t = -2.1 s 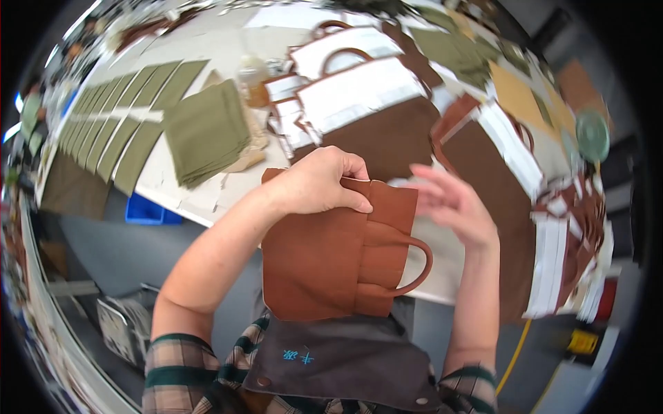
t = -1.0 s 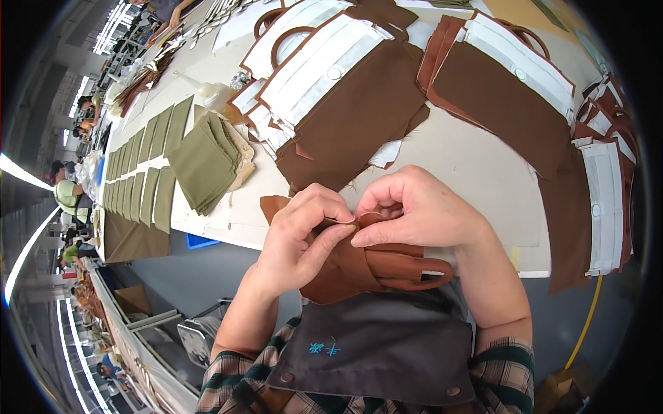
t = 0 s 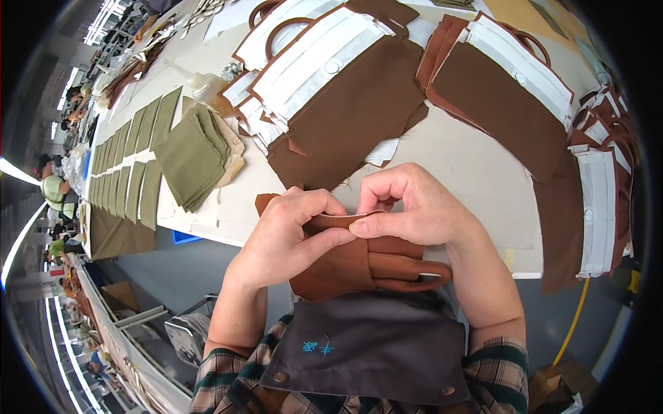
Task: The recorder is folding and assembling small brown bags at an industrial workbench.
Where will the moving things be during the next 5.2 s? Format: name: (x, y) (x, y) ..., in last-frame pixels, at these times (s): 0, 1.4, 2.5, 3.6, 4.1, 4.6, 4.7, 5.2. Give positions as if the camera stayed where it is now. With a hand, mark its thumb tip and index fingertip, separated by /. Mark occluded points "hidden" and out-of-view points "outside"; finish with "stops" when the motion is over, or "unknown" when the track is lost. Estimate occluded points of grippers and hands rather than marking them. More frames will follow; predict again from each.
brown bag panel with handle: (355, 262) (301, 204) (297, 206) (391, 209) stops
left hand: (347, 235)/(340, 223) (357, 235)/(363, 222) (337, 234)/(342, 227) (271, 207)/(274, 252) (261, 233)/(277, 267) (238, 287)/(262, 302) (235, 287)/(258, 304) (245, 271)/(261, 292)
right hand: (358, 231)/(370, 226) (376, 168)/(377, 137) (372, 175)/(381, 173) (284, 229)/(280, 209) (276, 225)/(274, 222) (226, 292)/(232, 288) (219, 310)/(226, 301) (218, 296)/(230, 293)

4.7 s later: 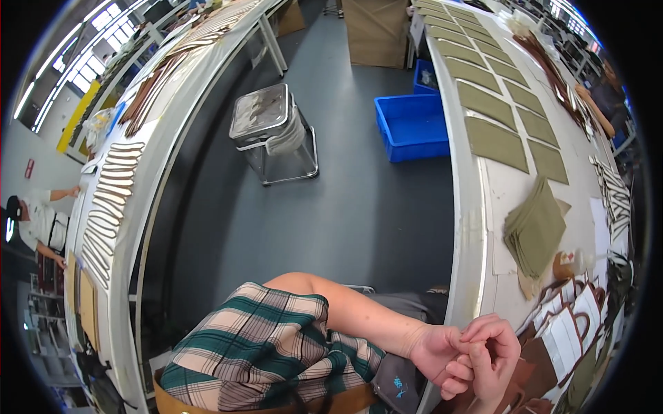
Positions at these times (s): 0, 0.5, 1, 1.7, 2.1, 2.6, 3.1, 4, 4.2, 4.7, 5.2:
brown bag panel with handle: (520, 385) (520, 385) (520, 385) (520, 385) (520, 385) (520, 385) (520, 385) (475, 390) (484, 405) (479, 401) (478, 395)
left hand: (478, 343)/(457, 359) (477, 333)/(463, 356) (462, 367)/(452, 381) (484, 370)/(474, 376) (474, 389)/(467, 392) (472, 377)/(465, 377) (471, 390)/(460, 391) (487, 342)/(490, 342) (494, 371)/(490, 367) (471, 401)/(482, 402) (461, 399)/(478, 401)
right hand: (471, 341)/(473, 342) (474, 326)/(467, 328) (463, 341)/(451, 347) (494, 351)/(489, 347) (490, 355)/(487, 350) (486, 357)/(484, 350) (485, 367)/(484, 361) (509, 412)/outside outside outside (501, 409)/(503, 411)

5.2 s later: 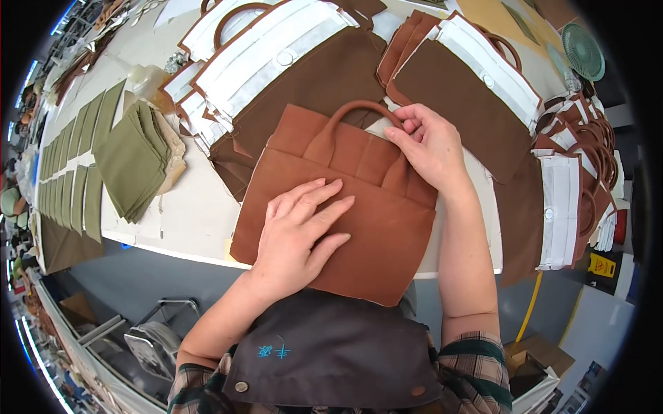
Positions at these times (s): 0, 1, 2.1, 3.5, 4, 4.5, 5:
left hand: (336, 236)/(346, 205) (353, 308)/(373, 280) (300, 203)/(285, 219) (312, 211)/(292, 217) (316, 208)/(294, 208) (294, 204)/(290, 204) (203, 218)/(202, 225)
right hand: (391, 132)/(401, 120) (386, 124)/(388, 123) (395, 125)/(395, 126) (323, 221)/(319, 211) (329, 194)/(336, 195) (335, 221)/(346, 234) (436, 140)/(439, 130)

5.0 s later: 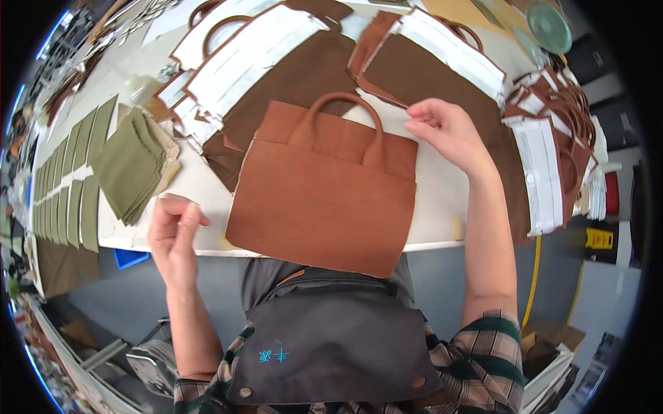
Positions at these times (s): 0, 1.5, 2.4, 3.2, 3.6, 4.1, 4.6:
brown bag panel with handle: (324, 195) (337, 195) (432, 71) stops
brown bag panel with handle: (275, 78) (275, 78) (272, 93) (338, 99) (340, 103) (374, 117) (342, 164)
brown bag panel with handle: hidden hidden hidden (234, 122) (234, 122) (258, 115) (230, 77)
left hand: (199, 208)/(198, 215) (269, 193)/(269, 165) (210, 112)/(181, 94) (368, 167)/(363, 160) (357, 193)/(352, 167) (306, 185)/(290, 151) (238, 167)/(246, 131)
right hand: (407, 122)/(409, 113) (399, 149)/(407, 135) (337, 73)/(335, 41) (335, 98)/(328, 68) (276, 183)/(265, 149) (304, 104)/(310, 100) (497, 110)/(451, 76)

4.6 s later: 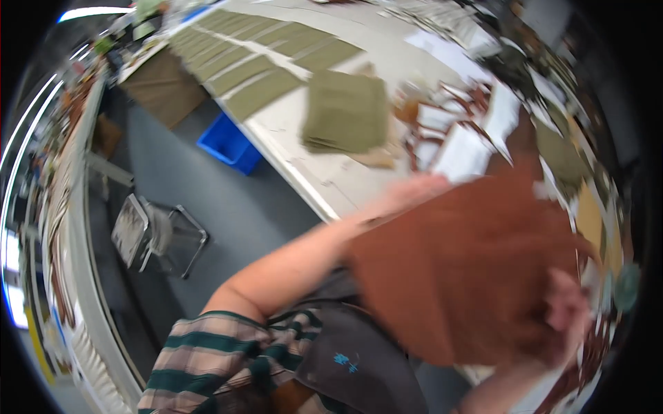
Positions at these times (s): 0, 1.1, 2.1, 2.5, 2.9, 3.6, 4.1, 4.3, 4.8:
brown bag panel with handle: (461, 269) (434, 285) (447, 254) (449, 248) (469, 300) (495, 278) (489, 270) stops
brown bag panel with handle: (477, 155) (474, 189) stops
left hand: (443, 219)/(457, 200) (435, 243)/(419, 248) (409, 307)/(431, 303) (414, 315)/(436, 311) (424, 270)/(435, 228) (469, 334)/(495, 322) (447, 336)/(474, 324) (447, 324)/(471, 315) (455, 330)/(479, 321)
right hand: (570, 319)/(567, 282) (520, 314)/(512, 300) (476, 254)/(474, 254) (470, 254)/(475, 252) (501, 304)/(504, 291) (533, 315)/(526, 282) (517, 303)/(523, 288) (519, 289)/(523, 276) (513, 290)/(517, 283)

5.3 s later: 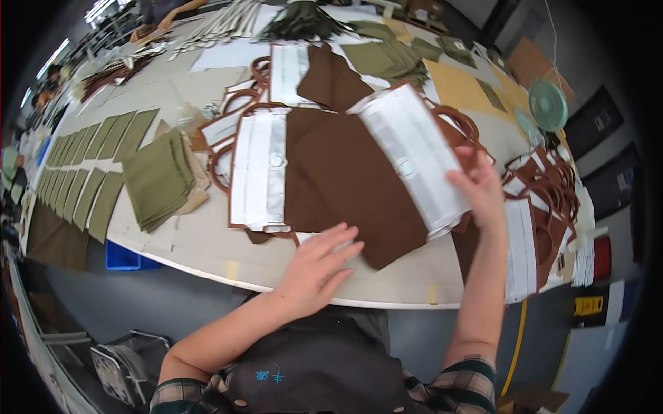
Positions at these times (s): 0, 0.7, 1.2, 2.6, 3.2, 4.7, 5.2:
brown bag panel with handle: (383, 176) (438, 161) stops
brown bag panel with handle: (282, 168) (287, 166) (283, 172) (284, 271) (283, 270) (288, 238) (288, 238)
left hand: (346, 273)/(360, 244) (253, 172)/(243, 164) (233, 173)/(217, 154) (287, 195)/(278, 179) (312, 221)/(308, 216) (294, 165)/(292, 163) (312, 195)/(313, 164)
right hand: (450, 175)/(458, 154) (299, 207)/(310, 167) (293, 211)/(302, 172) (328, 245)/(321, 216) (340, 250)/(325, 227) (336, 221)/(334, 208) (352, 201)/(349, 197)

